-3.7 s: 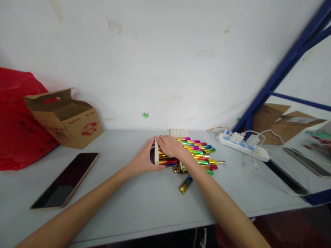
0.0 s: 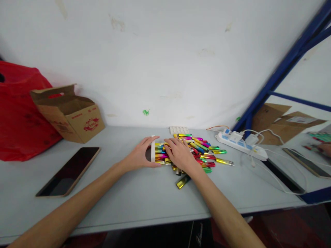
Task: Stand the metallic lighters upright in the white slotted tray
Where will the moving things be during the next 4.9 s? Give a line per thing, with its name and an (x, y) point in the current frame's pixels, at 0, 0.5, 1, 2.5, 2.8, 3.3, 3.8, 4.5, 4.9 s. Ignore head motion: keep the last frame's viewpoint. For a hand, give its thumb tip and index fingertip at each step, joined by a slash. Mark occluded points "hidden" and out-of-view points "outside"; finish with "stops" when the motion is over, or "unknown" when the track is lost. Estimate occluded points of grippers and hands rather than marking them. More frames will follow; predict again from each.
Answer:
white slotted tray: (153, 149) (150, 148) (151, 150) (161, 128) stops
white slotted tray: (179, 130) (179, 130) (179, 130) (179, 130) (179, 130) (180, 130) (174, 122) (142, 151) (153, 147)
bunch of metallic lighters: (163, 153) (160, 154) (163, 155) (170, 157) stops
left hand: (161, 165)/(159, 137) (157, 166)/(158, 138) (158, 168)/(159, 139) (155, 132)/(152, 128) (167, 131)/(167, 128) (171, 133)/(170, 133) (162, 125)/(163, 126) (131, 159)/(127, 159) (142, 155)/(148, 145)
right hand: (165, 145)/(161, 143) (161, 149)/(160, 148) (158, 153)/(156, 148) (156, 151)/(157, 148) (156, 151)/(156, 148) (155, 151)/(156, 148) (171, 139)/(170, 141) (185, 134)/(182, 135) (187, 133)/(185, 135)

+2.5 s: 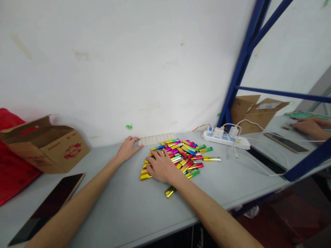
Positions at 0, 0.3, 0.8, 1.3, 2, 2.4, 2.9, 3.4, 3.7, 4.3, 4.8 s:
white slotted tray: (167, 137) (167, 137) (168, 137) (158, 132) (128, 167) (139, 161) (142, 163) (142, 164) (142, 163) (142, 164) (139, 165)
green and gold lighter: hidden hidden hidden hidden (171, 143) (172, 140) (167, 139) (163, 146) (161, 150) (158, 148) (147, 158)
left hand: (143, 144)/(141, 141) (156, 141)/(155, 138) (160, 142)/(159, 143) (147, 137)/(149, 138) (120, 178)/(117, 179) (131, 171)/(137, 160) (138, 175)/(141, 160) (137, 178)/(139, 161) (138, 178)/(137, 163) (139, 178)/(137, 166) (141, 178)/(138, 165)
right hand: (145, 164)/(146, 161) (145, 164)/(146, 161) (144, 164)/(146, 161) (158, 148)/(158, 150) (174, 140)/(171, 142) (175, 139)/(173, 141) (159, 138)/(165, 142) unknown

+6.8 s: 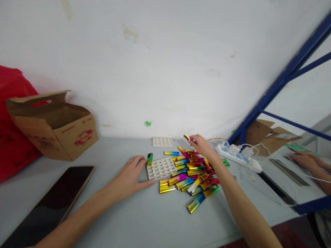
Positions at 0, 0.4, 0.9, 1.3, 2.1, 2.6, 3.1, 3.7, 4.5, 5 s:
white slotted tray: (161, 168) (161, 168) (161, 168) (161, 168) (161, 168) (156, 172) (155, 173) (162, 168) stops
magenta and gold lighter: (190, 139) (177, 148) (178, 156) (179, 158) (174, 160) (158, 161) (155, 161) (151, 160) stops
right hand: (186, 142)/(185, 142) (171, 146)/(174, 149) (171, 146)/(171, 162) (169, 145)/(172, 162) (166, 149)/(169, 164) (152, 161)/(156, 163) (151, 162)/(153, 163) (175, 155)/(172, 154) (181, 150)/(178, 150) (176, 145)/(179, 154)

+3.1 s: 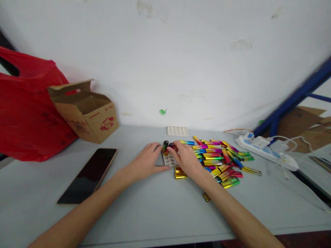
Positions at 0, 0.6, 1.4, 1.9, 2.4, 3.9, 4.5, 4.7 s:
white slotted tray: (170, 158) (176, 155) (176, 155) (176, 155) (176, 155) (170, 158) (176, 155) (176, 155)
magenta and gold lighter: hidden hidden (198, 138) (199, 139) hidden (167, 151) stops
blue and gold lighter: hidden hidden hidden hidden hidden hidden (195, 174) (201, 170)
right hand: (165, 148)/(167, 149) (190, 143)/(187, 143) (196, 139)/(193, 139) (192, 132)/(194, 142) unknown

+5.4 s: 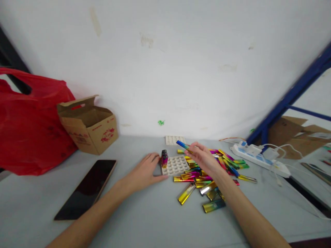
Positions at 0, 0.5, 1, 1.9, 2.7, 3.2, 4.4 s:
blue and gold lighter: (184, 146) (186, 153) (189, 159) (186, 160) (171, 163) (168, 165) (167, 164)
right hand: (187, 146)/(191, 147) (176, 155)/(178, 155) (180, 145)/(185, 165) (178, 148)/(180, 165) (167, 159)/(169, 164) (161, 167)/(165, 165) (188, 145)/(192, 150)

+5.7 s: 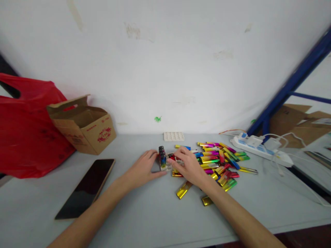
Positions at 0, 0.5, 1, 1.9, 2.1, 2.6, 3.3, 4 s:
white slotted tray: (172, 163) (175, 158) (173, 160) (173, 160) (172, 159) (167, 165) (173, 171) (172, 173)
green and gold lighter: (161, 147) (161, 147) (161, 147) (161, 147) (158, 146) (158, 149) (163, 154) (163, 152)
magenta and gold lighter: (162, 154) (162, 154) (162, 154) (162, 154) (160, 152) (157, 155) (162, 161) (162, 159)
blue and gold lighter: (163, 162) (163, 162) (163, 162) (163, 162) (160, 156) (156, 159) (160, 165) (161, 164)
red and gold lighter: (172, 159) (168, 164) (162, 164) (162, 164) (159, 163) (153, 165) (158, 171) (158, 171)
blue and silver lighter: hidden hidden hidden (194, 143) (195, 146) (194, 144) (178, 152) (168, 156)
left hand: (166, 171)/(163, 158) (165, 171)/(163, 158) (165, 170)/(162, 158) (164, 170)/(162, 158) (161, 169)/(160, 157) (154, 172)/(158, 162) (165, 180)/(165, 160) (164, 179)/(165, 159)
right hand: (165, 158)/(172, 164) (161, 168)/(164, 166) (179, 152)/(179, 153) (190, 139)/(192, 144) (192, 135)/(192, 143) (185, 137)/(190, 151) (171, 150)/(176, 158) (163, 161)/(169, 161)

